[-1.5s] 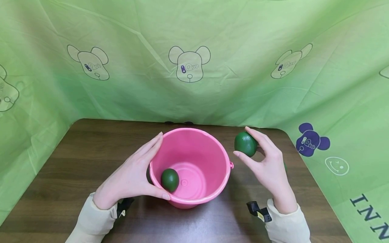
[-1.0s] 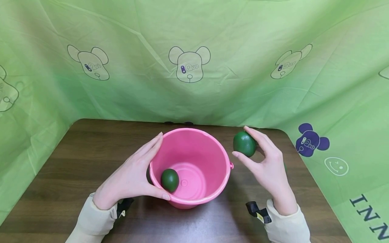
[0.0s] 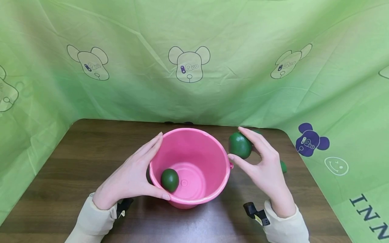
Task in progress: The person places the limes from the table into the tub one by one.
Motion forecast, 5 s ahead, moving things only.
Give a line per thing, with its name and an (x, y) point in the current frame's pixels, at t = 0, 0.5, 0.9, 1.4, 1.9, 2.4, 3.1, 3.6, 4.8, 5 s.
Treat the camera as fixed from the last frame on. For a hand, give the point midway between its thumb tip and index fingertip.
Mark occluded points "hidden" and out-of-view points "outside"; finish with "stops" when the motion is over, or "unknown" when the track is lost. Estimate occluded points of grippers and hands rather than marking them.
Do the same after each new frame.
green lime: (240, 145) (234, 146) (230, 148) (226, 151) (223, 153) (217, 159) (210, 165) (205, 171) (195, 178) (184, 164)
right hand: (245, 144) (239, 145) (235, 147) (231, 150) (226, 154) (220, 158) (212, 166) (208, 172) stops

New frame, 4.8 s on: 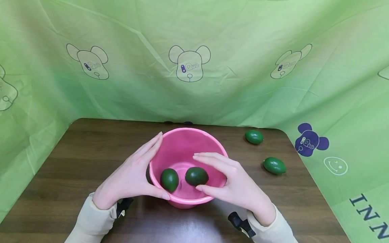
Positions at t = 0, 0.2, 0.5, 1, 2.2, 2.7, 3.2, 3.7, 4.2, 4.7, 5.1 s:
green lime: (196, 177) (190, 167) stops
right hand: (206, 174) (206, 173) (207, 172) (211, 167) (227, 155) (239, 148) (249, 144) (254, 142) (260, 140) (270, 138) (274, 137)

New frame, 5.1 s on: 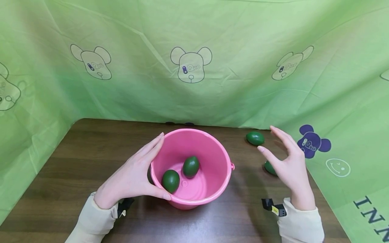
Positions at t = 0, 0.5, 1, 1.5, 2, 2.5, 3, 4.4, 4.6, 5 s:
right hand: (275, 139) (279, 138) (281, 140) (282, 143) (283, 147) (282, 151) (278, 155) (278, 161) stops

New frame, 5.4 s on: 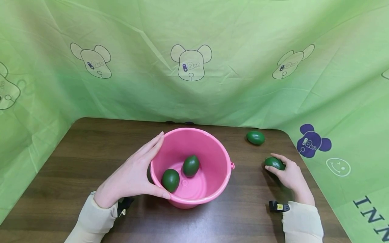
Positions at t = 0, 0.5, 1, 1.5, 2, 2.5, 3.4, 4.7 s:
green lime: (275, 165) (274, 163) (273, 160) (272, 156) (270, 151) (268, 148) (261, 145) (247, 142)
right hand: (278, 159) (278, 157) (278, 154) (278, 151) (276, 146) (273, 143) (267, 140) (252, 138)

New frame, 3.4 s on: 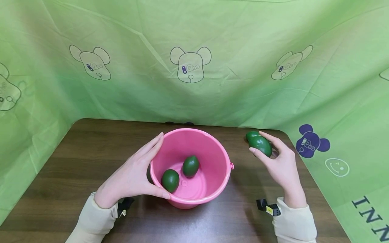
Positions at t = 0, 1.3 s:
green lime: (260, 146) (246, 144)
right hand: (266, 140) (251, 139)

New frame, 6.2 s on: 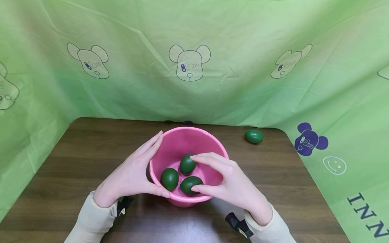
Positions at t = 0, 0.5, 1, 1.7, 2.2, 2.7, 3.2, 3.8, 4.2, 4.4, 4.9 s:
right hand: (202, 175) (204, 172) (213, 163) (228, 149) (240, 140) (248, 133) (255, 129) (261, 127) (262, 126) (264, 126) (265, 123)

